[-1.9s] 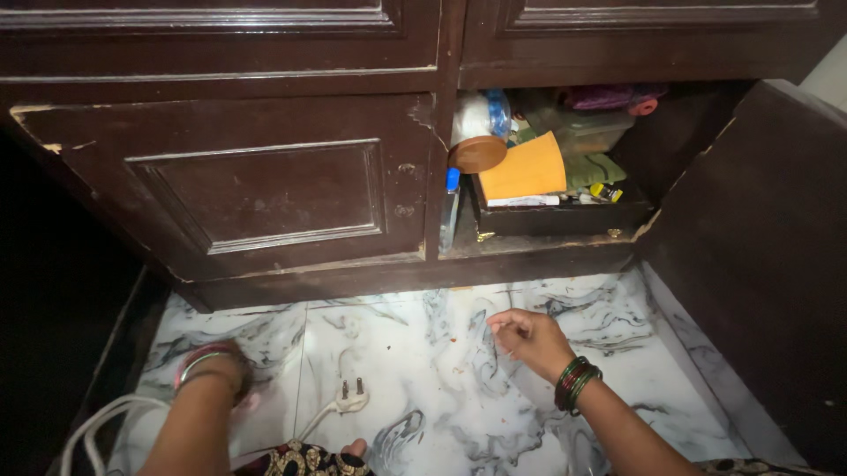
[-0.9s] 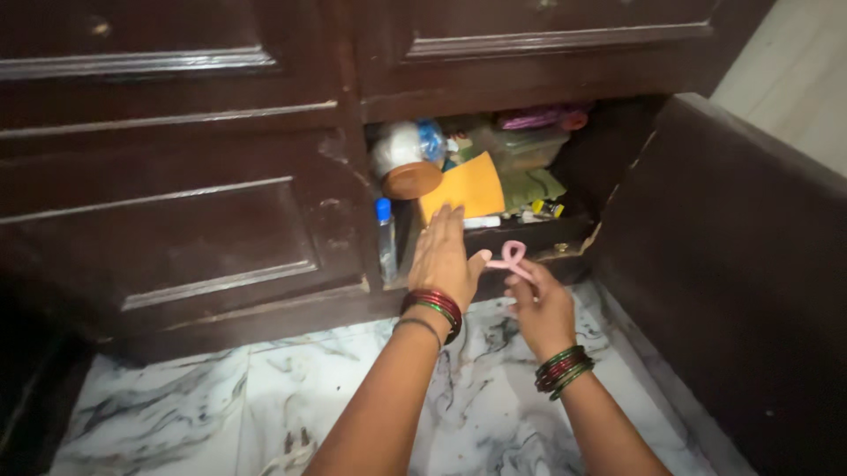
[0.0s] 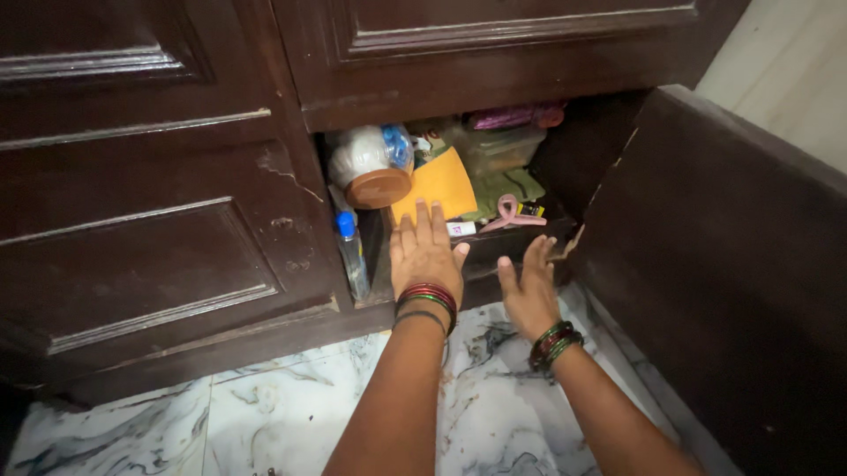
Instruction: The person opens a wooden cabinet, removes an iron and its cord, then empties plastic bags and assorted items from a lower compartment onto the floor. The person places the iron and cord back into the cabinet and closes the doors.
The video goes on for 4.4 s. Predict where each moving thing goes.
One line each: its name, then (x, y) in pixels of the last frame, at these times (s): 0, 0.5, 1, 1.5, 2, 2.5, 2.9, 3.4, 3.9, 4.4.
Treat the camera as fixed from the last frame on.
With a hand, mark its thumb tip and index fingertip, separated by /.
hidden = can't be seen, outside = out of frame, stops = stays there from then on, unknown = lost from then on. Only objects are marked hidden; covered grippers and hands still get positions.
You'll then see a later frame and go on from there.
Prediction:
left hand: (464, 246)/(432, 202) (468, 245)/(439, 199) (450, 295)/(440, 238) (323, 381)/(324, 336) outside outside outside outside (187, 465)/outside (194, 437)/(205, 439)
right hand: (501, 263)/(542, 237) (508, 246)/(544, 231) (499, 303)/(520, 277) (423, 374)/(436, 332) (380, 424)/(385, 378) (384, 426)/(386, 389) (383, 430)/(382, 395) (384, 433)/(382, 399) outside outside

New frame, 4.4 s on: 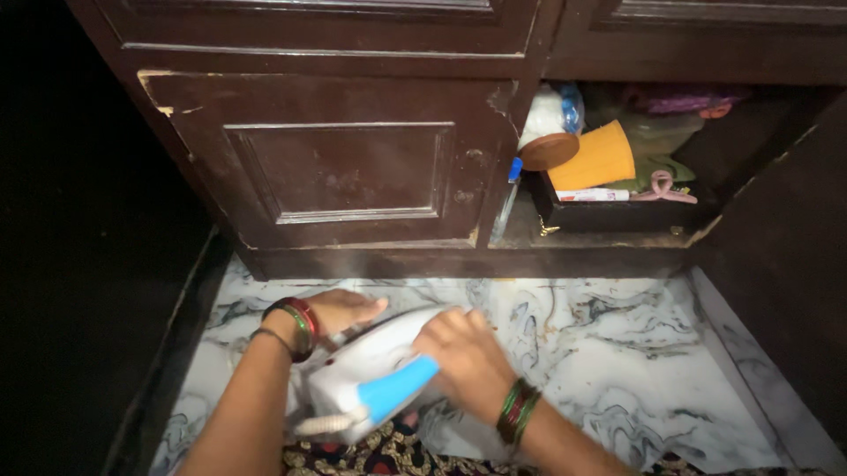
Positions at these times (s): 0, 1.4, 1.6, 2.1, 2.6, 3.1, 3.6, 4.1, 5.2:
white and blue iron: (377, 374) (554, 314) (557, 316) (609, 321) (610, 323) (616, 328) (612, 331) (615, 329) (595, 331)
white power cord with plug: (298, 397) (404, 371) (404, 371) (448, 360) (460, 348) (456, 351) (453, 352) (456, 351) (487, 312)
left hand: (384, 303)/(375, 315) (566, 333)/(548, 311) (568, 345)/(552, 313) (504, 356)/(497, 353) (453, 318)/(458, 308) (443, 315)/(443, 298) (435, 311)/(445, 293) (457, 323)/(444, 300) (476, 257)/(490, 277)
right hand: (419, 370)/(415, 352) (584, 290)/(566, 301) (582, 294)/(566, 304) (619, 289)/(613, 293) (609, 297)/(617, 308) (611, 300)/(620, 312) (605, 299)/(610, 314) (613, 296)/(616, 312) (588, 302)/(600, 325)

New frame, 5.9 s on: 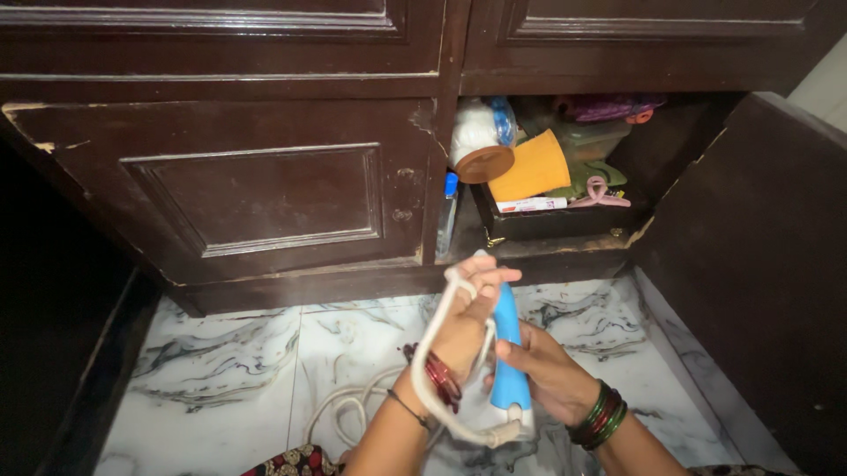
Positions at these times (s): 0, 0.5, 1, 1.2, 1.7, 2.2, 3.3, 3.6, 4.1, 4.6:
white and blue iron: (506, 350) (508, 337) (555, 323) (581, 313) (615, 320) (549, 318) (609, 321) (580, 312) (540, 312) (537, 319)
white power cord with plug: (430, 346) (436, 350) (471, 368) (467, 337) (463, 297) (485, 370) (447, 269) (459, 280) (486, 294) (497, 282)
left hand: (491, 283)/(490, 262) (486, 296)/(446, 257) (458, 405)/(447, 394) (425, 353)/(413, 340) (424, 300)/(405, 328) (506, 311)/(524, 294) (309, 242)/(326, 256) (364, 251)/(380, 232) (494, 288)/(473, 260) (517, 302)/(518, 285)
right hand: (501, 344)/(484, 338) (504, 326)/(506, 337) (566, 298)/(549, 295) (591, 281)/(594, 300) (606, 281)/(612, 287) (536, 307)/(538, 299) (607, 281)/(606, 280) (557, 295)/(565, 289) (512, 325)/(515, 302) (515, 329)/(509, 310)

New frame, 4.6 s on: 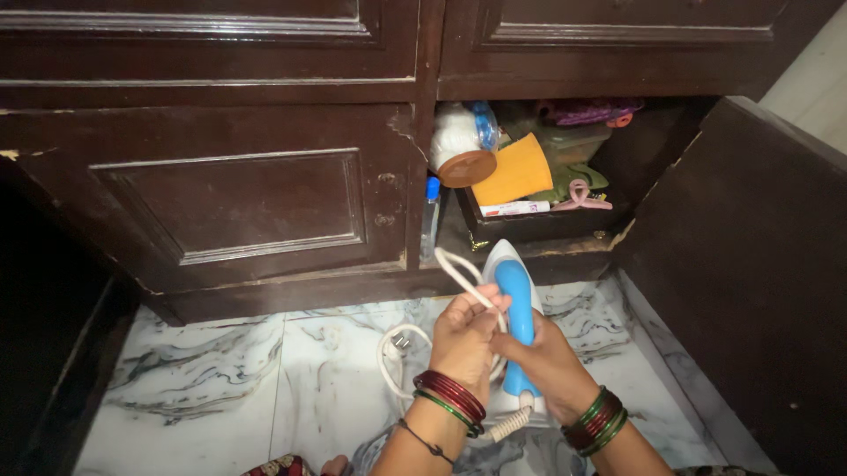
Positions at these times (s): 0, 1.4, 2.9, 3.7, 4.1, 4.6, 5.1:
white and blue iron: (513, 328) (584, 331) (527, 331) (566, 324) (610, 249) (628, 226) (627, 167)
white power cord with plug: (474, 291) (489, 316) (488, 314) (575, 266) (572, 214) (582, 171) (571, 167)
left hand: (494, 311)/(495, 293) (341, 283)/(329, 310) (441, 292)/(441, 268) (537, 245)/(542, 218) (541, 204)/(535, 175) (548, 159)/(540, 148) (557, 130)/(512, 110)
right hand: (492, 340)/(486, 319) (592, 283)/(586, 290) (496, 350)/(504, 320) (541, 337)/(530, 288) (612, 243)/(591, 224) (602, 229)/(587, 209) (612, 155)/(591, 144)

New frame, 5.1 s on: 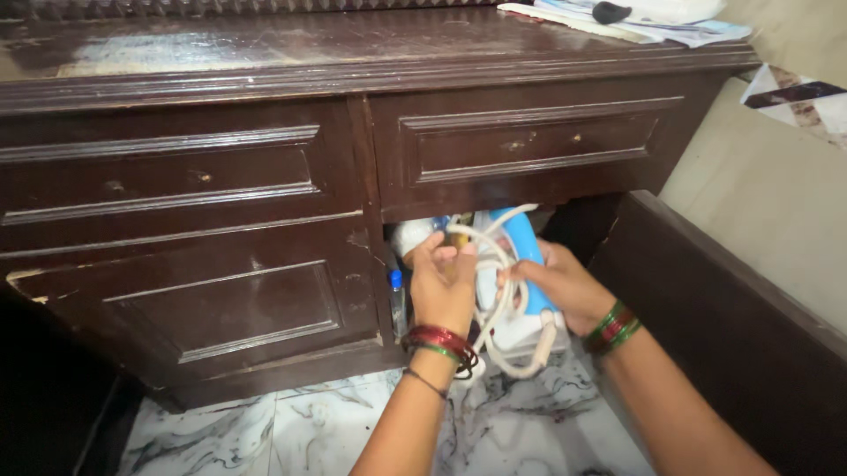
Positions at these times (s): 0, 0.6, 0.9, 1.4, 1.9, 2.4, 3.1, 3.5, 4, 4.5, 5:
white and blue iron: (521, 282) (494, 259) (477, 244) (472, 229) hidden hidden hidden (457, 226) stops
white power cord with plug: (487, 278) (462, 258) (454, 245) (447, 232) hidden hidden (441, 245) stops
brown wooden cabinet door: (721, 344) (721, 344) (721, 344) (721, 344) (721, 344) (721, 344) (721, 344) (721, 344) (721, 344) (707, 368) (706, 380)
left hand: (471, 253)/(440, 236) (513, 298)/(428, 249) (501, 271)/(423, 226) (489, 226)/(461, 211) (463, 213)/(445, 207) (458, 226)/(440, 223) (457, 276)/(438, 242) (478, 287)/(442, 251) (449, 354)/(441, 304) (427, 377)/(417, 320) (416, 394)/(392, 335)
right hand: (508, 274)/(495, 263) (477, 229)/(470, 232) (490, 219)/(482, 225) (481, 254)/(504, 204) (471, 223)/(475, 229) (468, 221)/(476, 220) (453, 222)/(461, 211) (457, 231)/(483, 207) (509, 281)/(532, 242) (615, 257)/(646, 217) (654, 273)/(685, 233)

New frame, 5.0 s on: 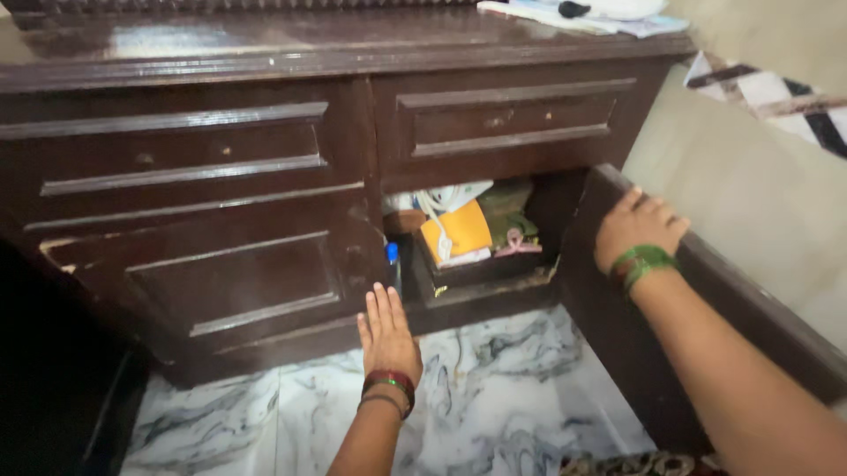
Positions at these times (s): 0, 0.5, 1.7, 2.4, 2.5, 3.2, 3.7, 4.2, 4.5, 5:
brown wooden cabinet door: (675, 331) (555, 306) (486, 250) (489, 243) (490, 242) (485, 249) (487, 253) (486, 257) (485, 253) (489, 238)
left hand: (412, 340)/(387, 290) (386, 327)/(351, 292) (398, 284)/(338, 247) (401, 256)/(357, 231) (401, 256)/(357, 233) (397, 264)/(351, 236) (401, 276)/(353, 238) (403, 280)/(358, 247) (398, 267)/(358, 243) (396, 253)/(362, 237)
right hand: (617, 223)/(643, 187) (547, 187)/(567, 199) (461, 198)/(480, 201) (452, 188)/(488, 192) (451, 183)/(488, 189) (431, 224)/(474, 208) (411, 257)/(457, 232) (401, 265)/(441, 232) (410, 279)/(438, 226) (407, 267)/(437, 219)

